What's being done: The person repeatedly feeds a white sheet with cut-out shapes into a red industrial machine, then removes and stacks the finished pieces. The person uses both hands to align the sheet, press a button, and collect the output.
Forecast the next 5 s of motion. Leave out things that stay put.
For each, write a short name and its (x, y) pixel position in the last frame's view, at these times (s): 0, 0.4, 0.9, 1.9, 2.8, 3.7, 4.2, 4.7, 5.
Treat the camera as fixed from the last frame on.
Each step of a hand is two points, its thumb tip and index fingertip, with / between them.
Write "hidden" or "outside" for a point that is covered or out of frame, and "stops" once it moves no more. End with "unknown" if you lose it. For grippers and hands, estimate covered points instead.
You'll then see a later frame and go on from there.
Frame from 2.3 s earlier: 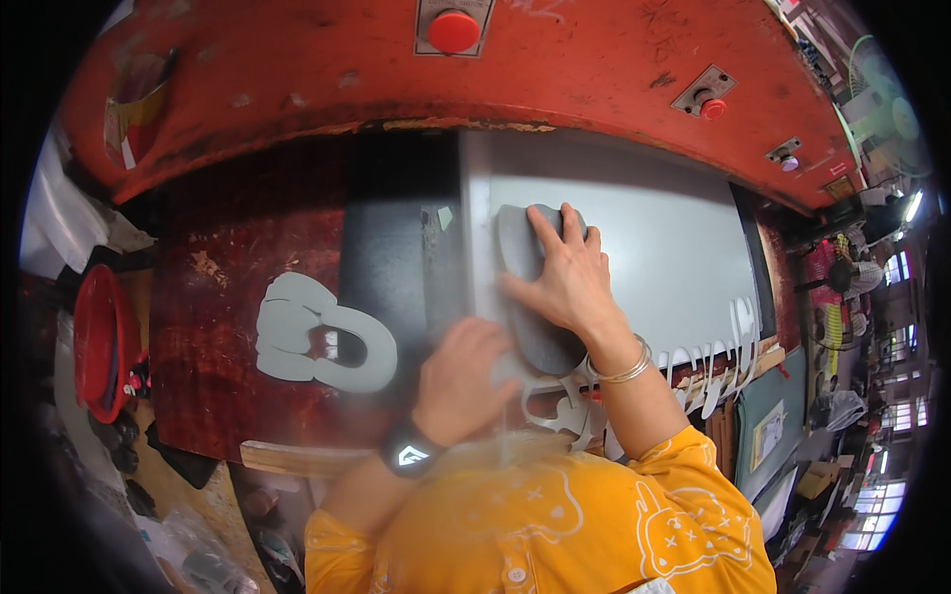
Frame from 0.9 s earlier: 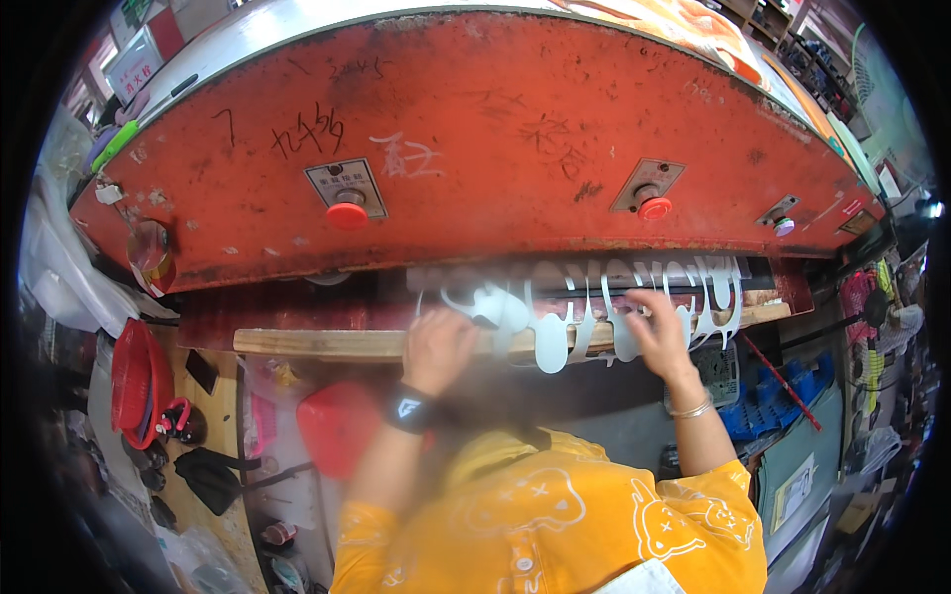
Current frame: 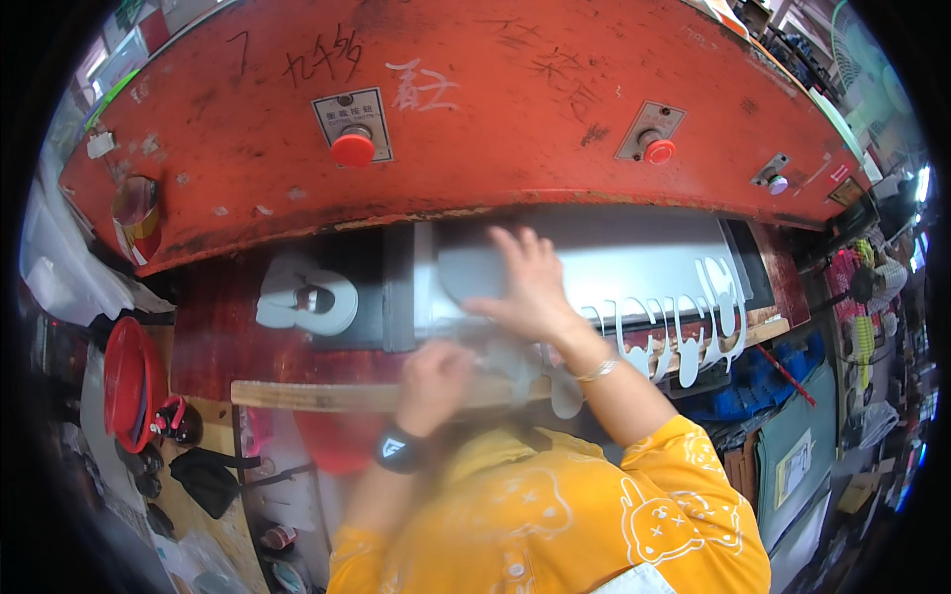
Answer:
dark gray cutting die: (483, 267) (496, 313) (571, 330) hidden hidden (588, 295) (639, 306) (624, 263) (624, 263)
large pale gray sheet with cut-outs: (580, 290) (592, 320) (589, 303) (584, 277) (589, 264) (584, 332) (587, 338) (585, 309) (587, 280)
dark red sliding tray with wooden edge: (483, 315) (477, 351) (479, 374) (526, 310) (541, 288) (529, 346) (532, 359) (538, 326) (543, 306)
left hand: (464, 355)/(458, 354) (482, 400)/(451, 350) unknown
right hand: (477, 303)/(500, 234) (500, 382)/(507, 322) (555, 386)/(566, 346) (771, 157)/(795, 177) (621, 308)/(628, 275) (592, 362)/(595, 306) (622, 360)/(632, 319) (691, 234)/(712, 214) (765, 157)/(790, 173)

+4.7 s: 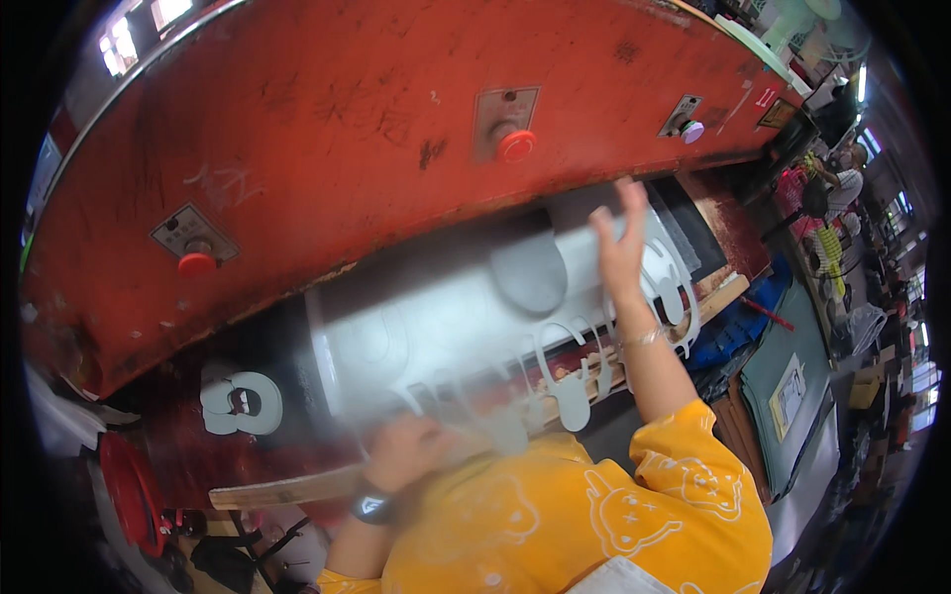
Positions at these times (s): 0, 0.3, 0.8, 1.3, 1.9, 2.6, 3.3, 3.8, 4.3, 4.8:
dark gray cutting die: (528, 267) (528, 267) hidden hidden (540, 287) (615, 287) (574, 229) (579, 234) (584, 240) (589, 245)
large pale gray sheet with cut-outs: (498, 327) (492, 295) (490, 285) (492, 289) (517, 333) (528, 342) (489, 302) (487, 280) (490, 279) (512, 314)
dark red sliding tray with wooden edge: (453, 356) (455, 333) (464, 301) (474, 315) (491, 360) (502, 376) (476, 331) (481, 298) (488, 303) (494, 342)
left hand: (451, 435)/(436, 431) (414, 367)/(401, 372) (389, 332)/(378, 348) (393, 339)/(378, 357) (458, 486)/(445, 499) (471, 511)/(462, 519) (399, 377)/(389, 393) (370, 328)/(361, 343) (375, 333)/(366, 352) (422, 446)/(413, 461)
right hand: (595, 215)/(617, 186) (670, 104)/(706, 112) (560, 301)/(563, 276) (563, 319)/(566, 285) (537, 352)/(537, 290) (608, 339)/(609, 301) (654, 105)/(696, 102) (635, 232)/(643, 222) (635, 247)/(647, 231) (585, 286)/(601, 234)

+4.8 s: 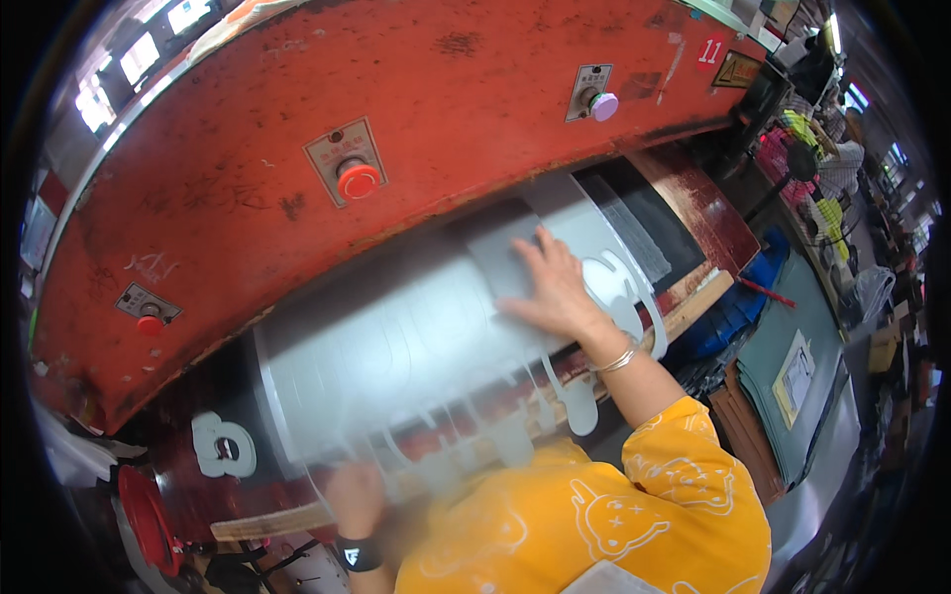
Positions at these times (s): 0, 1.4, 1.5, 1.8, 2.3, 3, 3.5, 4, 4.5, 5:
dark gray cutting die: (508, 255) (593, 246) (597, 245) (613, 274) hidden hidden (637, 329) (698, 343) (712, 363) (712, 363)
large pale gray sheet with cut-outs: (446, 334) (466, 358) (468, 357) (501, 382) (538, 423) (532, 416) (527, 432) (551, 451) (607, 386) (653, 405)
dark red sliding tray with wooden edge: (431, 364) (452, 379) (453, 377) (482, 399) (528, 444) (502, 416) (514, 448) (743, 396) stops
left hand: (372, 467)/(366, 481) (407, 528)/(400, 539) (406, 527)/(399, 538) (424, 527)/(421, 535) (427, 526)/(425, 532) (422, 528)/(419, 533) (467, 568)/(463, 571) outside (528, 545)/(511, 523) (618, 501)/(625, 478)
right hand: (514, 299)/(526, 240) (608, 246)/(608, 220) (614, 235)/(614, 215) (687, 221)/(705, 200) (709, 284)/(724, 253) (677, 357)/(677, 353) (629, 347)/(645, 301) (698, 376)/(704, 336) (677, 402)/(683, 382) (690, 437)/(688, 435)

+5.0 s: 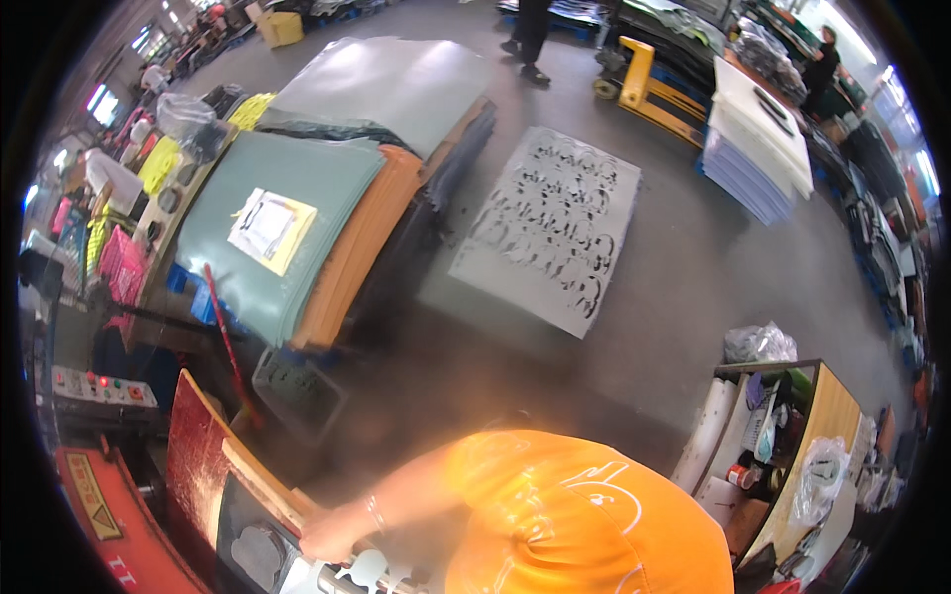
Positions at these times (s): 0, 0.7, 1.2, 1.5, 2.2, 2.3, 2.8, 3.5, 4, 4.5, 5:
large pale gray sheet with cut-outs: (330, 579) (373, 561) outside (363, 558) (401, 554) (402, 554) (344, 547) (345, 551) outside outside outside
right hand: (329, 557)/(330, 551) (389, 524)/(378, 524) (438, 515)/(422, 512) (441, 525)/(418, 522) (447, 537)/(424, 533) (435, 541)/(413, 538) outside outside outside outside (417, 584)/(413, 584)

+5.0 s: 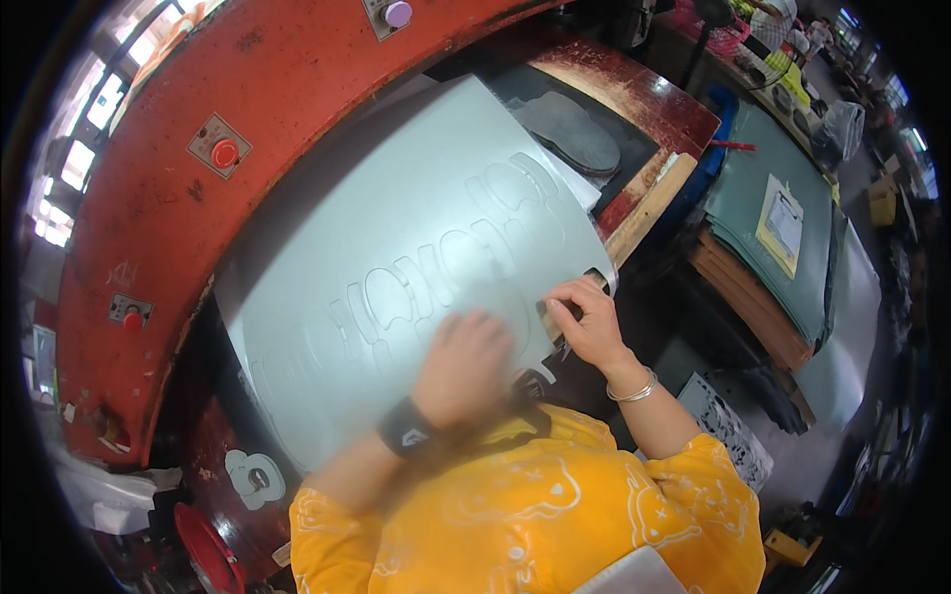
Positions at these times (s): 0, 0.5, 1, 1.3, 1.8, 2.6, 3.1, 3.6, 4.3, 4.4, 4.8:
large pale gray sheet with cut-outs: (416, 275) (427, 266) (428, 273) (435, 263) (446, 238) (457, 249) (452, 254) (403, 276) (383, 290) (382, 288) (390, 291)
bunch of gray U-shaped cut pieces: (483, 312) (485, 305) (425, 209) (366, 96) (547, 185) (511, 183) (466, 94) (408, 309) (405, 336) (400, 336) (358, 282)
left hand: (492, 370)/(509, 336) (473, 294)/(476, 313) (396, 167)/(420, 167) (306, 50)/(311, 65) (552, 262)/(576, 229) (502, 130)/(509, 155) (426, 26)/(435, 56) (404, 362)/(432, 318) (413, 360)/(428, 320) (408, 339)/(427, 297) (326, 243)/(328, 254)
right hand: (552, 304)/(551, 299) (545, 311)/(541, 298) (482, 353)/(463, 313) (479, 353)/(464, 318) (528, 347)/(519, 324) (528, 268)/(534, 213) (531, 255)/(525, 242) (542, 254)/(535, 236) (473, 362)/(451, 338) (441, 381)/(414, 350) (440, 389)/(421, 361)

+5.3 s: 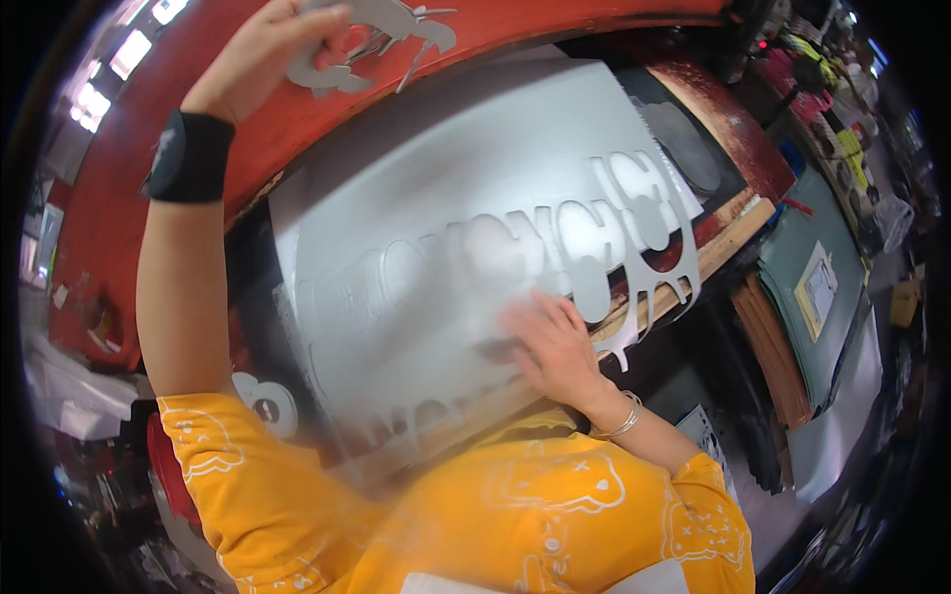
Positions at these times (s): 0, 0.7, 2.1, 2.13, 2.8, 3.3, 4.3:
large pale gray sheet with cut-outs: (475, 245) (470, 249) (464, 250) (464, 250) (468, 242) (474, 268) (474, 268)
bunch of gray U-shaped cut pieces: (364, 42) (415, 319) (337, 328) (334, 328) (197, 208) (256, 288) (267, 319)
left hand: (337, 18)/(354, 31) (421, 368)/(440, 324) (342, 389)/(365, 349) (336, 383)/(359, 345) (156, 178)/(189, 151) (182, 299)/(245, 217) (280, 381)/(197, 333)
right hand: (521, 349)/(510, 318) (503, 366)/(485, 340) (445, 388)/(416, 345) (442, 390)/(410, 348) (376, 394)/(349, 359) (329, 265)/(307, 192) (226, 256)/(193, 229)

